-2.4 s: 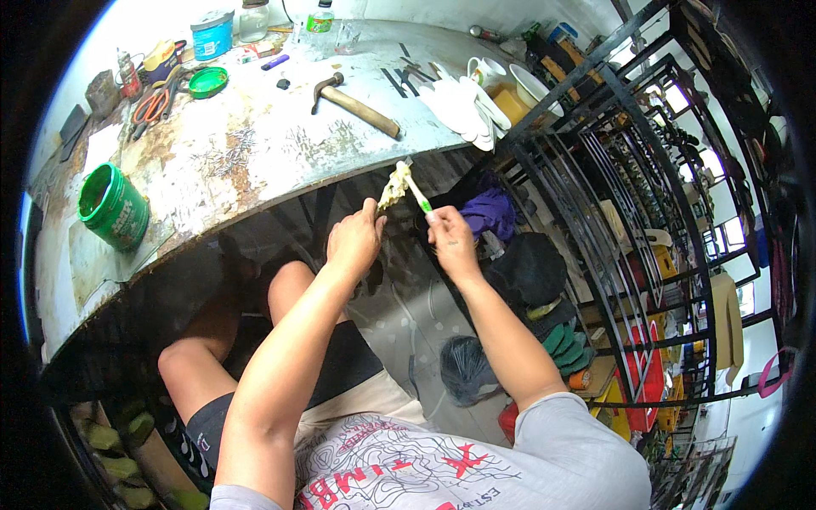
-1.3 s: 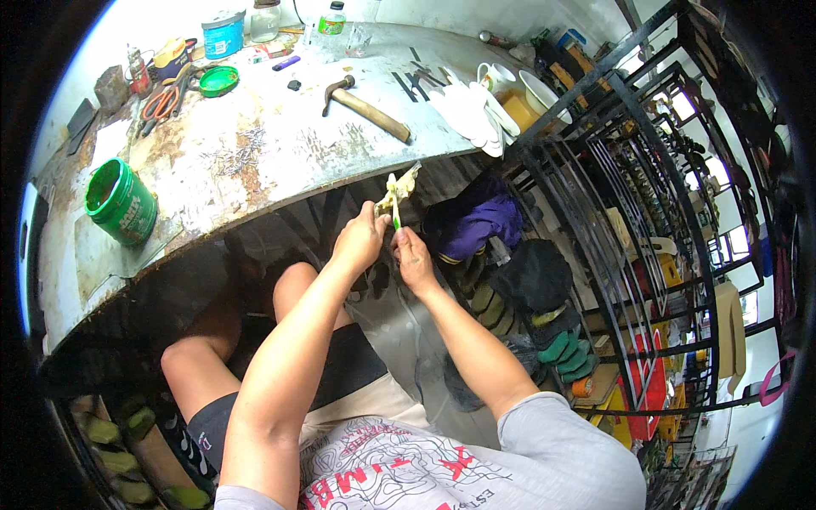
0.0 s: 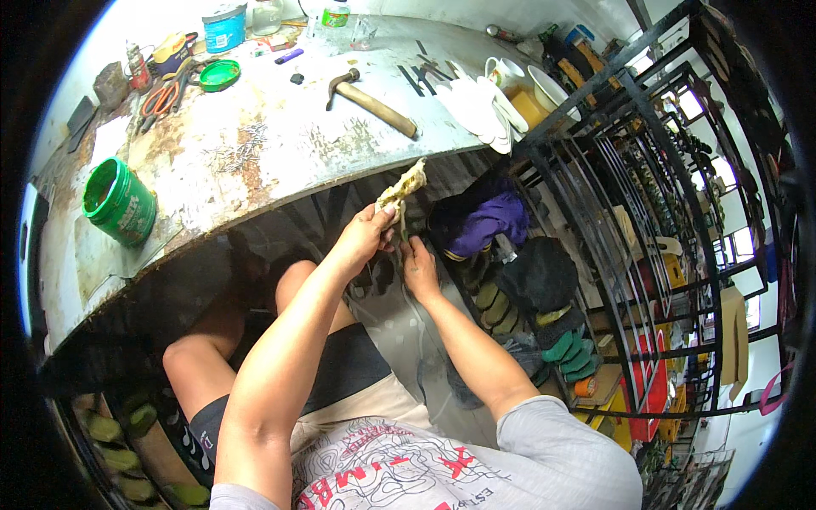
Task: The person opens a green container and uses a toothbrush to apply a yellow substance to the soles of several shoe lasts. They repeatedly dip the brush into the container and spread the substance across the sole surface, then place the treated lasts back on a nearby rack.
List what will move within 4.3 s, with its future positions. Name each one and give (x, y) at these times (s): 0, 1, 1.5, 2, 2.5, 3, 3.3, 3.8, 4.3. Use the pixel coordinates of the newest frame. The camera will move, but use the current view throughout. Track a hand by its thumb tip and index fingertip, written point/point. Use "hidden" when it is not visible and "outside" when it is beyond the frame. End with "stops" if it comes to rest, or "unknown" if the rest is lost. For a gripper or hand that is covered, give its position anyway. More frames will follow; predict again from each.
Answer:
white and green toothbrush: (403, 227) (392, 221) (398, 234) (423, 227) (406, 238) (407, 297) (429, 256) (414, 232) (422, 216)
left hand: (394, 206)/(399, 216) (381, 205)/(392, 224) (392, 214)/(383, 222) (391, 220)/(382, 227) (391, 220)/(381, 229) (392, 219)/(379, 225) (394, 223)/(379, 228) stops
right hand: (405, 247)/(406, 247) (392, 246)/(388, 249) (410, 243)/(404, 264) (435, 243)/(422, 265) (415, 250)/(415, 260) (414, 304)/(414, 315) (436, 279)/(428, 287) (430, 247)/(431, 252) (436, 234)/(437, 240)

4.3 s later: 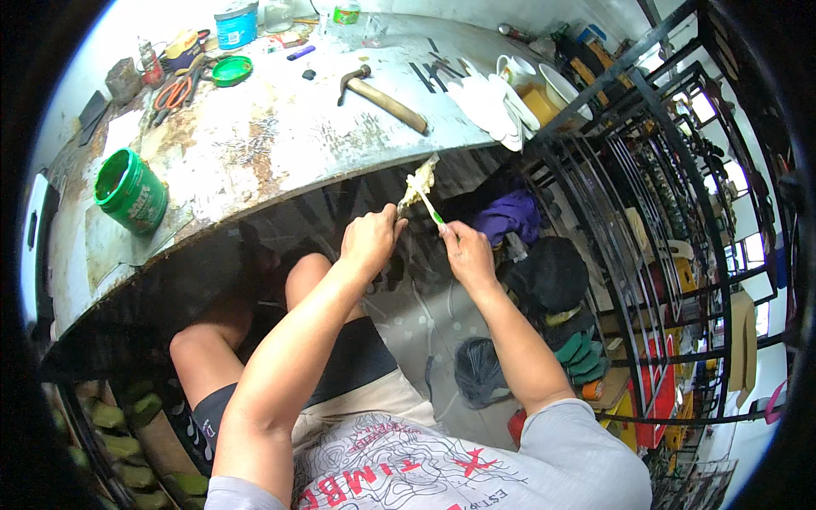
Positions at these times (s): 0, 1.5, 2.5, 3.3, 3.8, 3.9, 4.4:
white and green toothbrush: (432, 212) (201, 301) (199, 329) (222, 279) (214, 300) (213, 301) (209, 306)
left hand: (404, 221)/(387, 220) (210, 333)/(219, 311) (212, 332)/(215, 323) (214, 317)/(226, 325) unknown
right hand: (446, 230)/(446, 236) (219, 315)/(218, 327) (219, 320)/(221, 340) (227, 319)/(226, 311) (229, 334)/(227, 326) (226, 332)/(221, 320) (227, 319)/(221, 312)

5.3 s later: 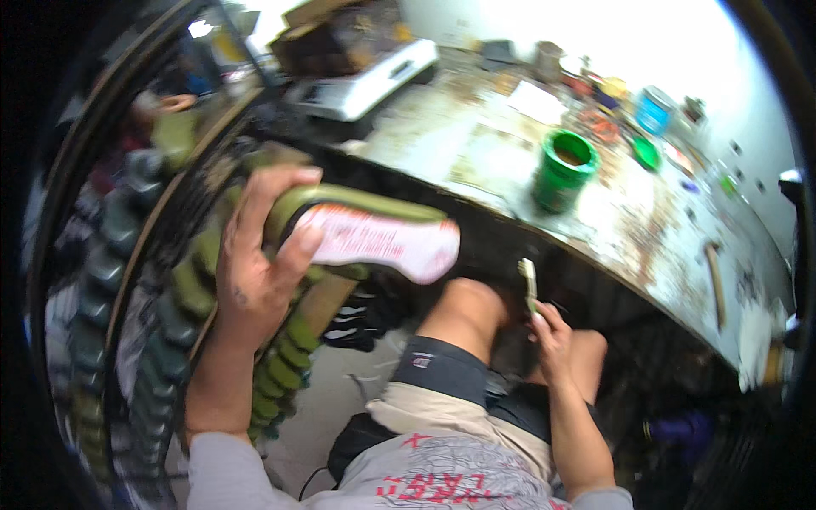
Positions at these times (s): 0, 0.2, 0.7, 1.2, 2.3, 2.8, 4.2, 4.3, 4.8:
white and green toothbrush: (532, 293) (565, 283) (589, 142) (579, 164) hidden (493, 315) (429, 327) (475, 312) (457, 316)
olive green shoe last with insole: (366, 233) (443, 299) (444, 315) (443, 314) (457, 308) stops
left hand: (315, 228)/(311, 186) (388, 271)/(393, 258) (398, 336)/(397, 292) (399, 342)/(399, 297) (422, 338)/(415, 292) (424, 341)/(414, 299) (429, 345)/(416, 303) stops
right hand: (533, 317)/(529, 305) (579, 301)/(576, 287) (617, 135)/(620, 133) (596, 154)/(599, 155) (706, 69)/(709, 74) (515, 330)/(517, 323) (467, 336)/(470, 329) (492, 328)/(498, 324) (469, 338)/(475, 331)

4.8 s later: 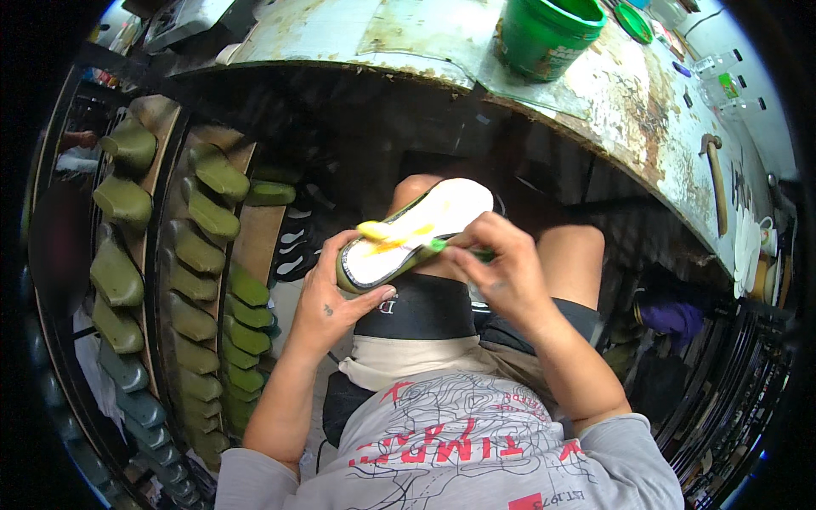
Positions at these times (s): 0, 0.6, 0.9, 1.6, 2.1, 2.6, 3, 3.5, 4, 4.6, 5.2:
white and green toothbrush: (418, 241) (442, 233) (456, 223) (459, 251) (499, 230) (503, 218) (503, 237) (473, 236) (459, 223) (499, 206) (514, 211)
olive green shoe last with insole: (414, 235) (416, 233) (415, 233) (408, 231) (404, 233) (407, 235) (402, 235) (403, 238) (406, 238) (400, 236) (395, 236)
left hand: (395, 292)/(360, 234) (392, 292)/(361, 232) (387, 289)/(358, 231) (376, 288)/(345, 233) (370, 289)/(340, 234) (368, 291)/(337, 239) (363, 293)/(332, 244) (365, 297)/(334, 244) (368, 296)/(338, 244) (360, 297)/(331, 245) (353, 297)/(322, 246)
right hand: (441, 267)/(448, 258) (463, 261)/(468, 252) (472, 253)/(479, 247) (500, 246)/(507, 238) (519, 244)/(527, 239) (519, 239)/(525, 238) (519, 252)/(528, 253) (504, 237)/(519, 234) (495, 221)/(506, 216) (514, 223)/(530, 225) (518, 238)/(534, 240)

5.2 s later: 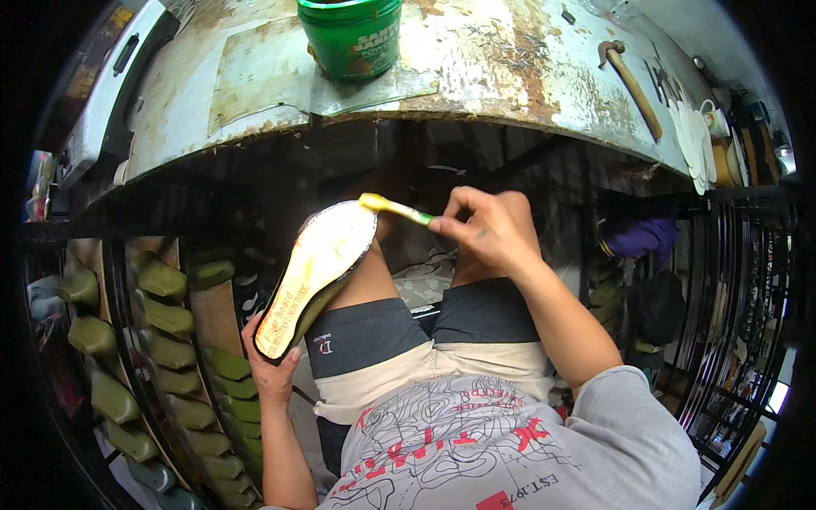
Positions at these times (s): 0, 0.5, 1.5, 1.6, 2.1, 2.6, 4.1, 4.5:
white and green toothbrush: (411, 213) (377, 224) (370, 249) (379, 209) (351, 250) (377, 235) (346, 297) (357, 317)
left hand: (298, 348)/(259, 312) (308, 351)/(265, 315) (310, 350)/(266, 312) (310, 350)/(265, 312) (308, 351)/(266, 313) (307, 351)/(264, 315) (316, 342)/(270, 305) (317, 337)/(270, 300)
right hand: (424, 237)/(442, 233) (399, 238)/(418, 232) (397, 254)/(416, 249) (395, 229)/(415, 223) (387, 236)/(403, 228) (407, 233)/(427, 224) (380, 300)/(393, 288) (395, 308)/(410, 295)

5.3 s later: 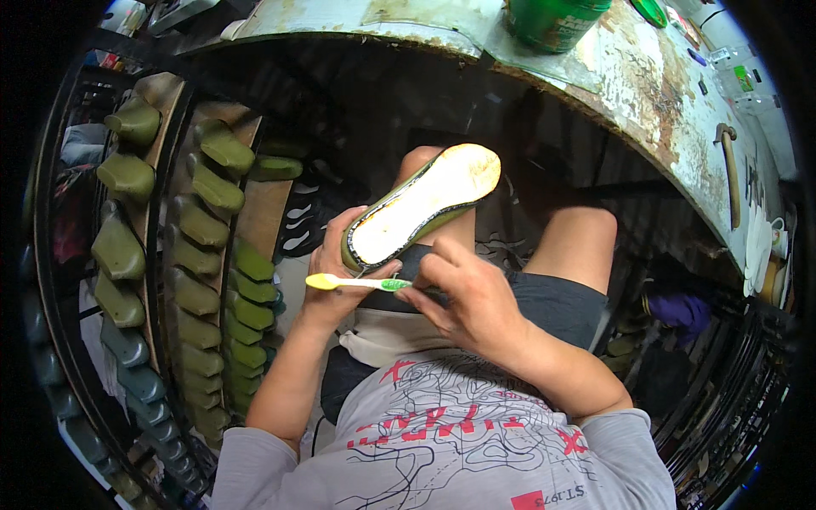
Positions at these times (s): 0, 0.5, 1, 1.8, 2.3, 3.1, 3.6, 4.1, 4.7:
white and green toothbrush: (370, 283) (463, 202) (380, 289) (475, 192) (474, 207) (463, 195) (467, 200) (467, 198) (454, 201)
olive green shoe last with insole: (420, 208) (420, 209) (419, 207) (354, 183) hidden hidden hidden hidden hidden
left hand: (399, 266)/(361, 207) (398, 266)/(362, 211) (394, 269)/(358, 215) (335, 258)/(299, 209) unknown
right hand: (426, 280)/(443, 269) (470, 237)/(489, 235) (428, 275)/(446, 263) (495, 220)/(492, 208) (495, 236)/(490, 227) (488, 224)/(485, 222) (489, 225)/(483, 222) (490, 228)/(482, 223) (478, 227)/(473, 224)

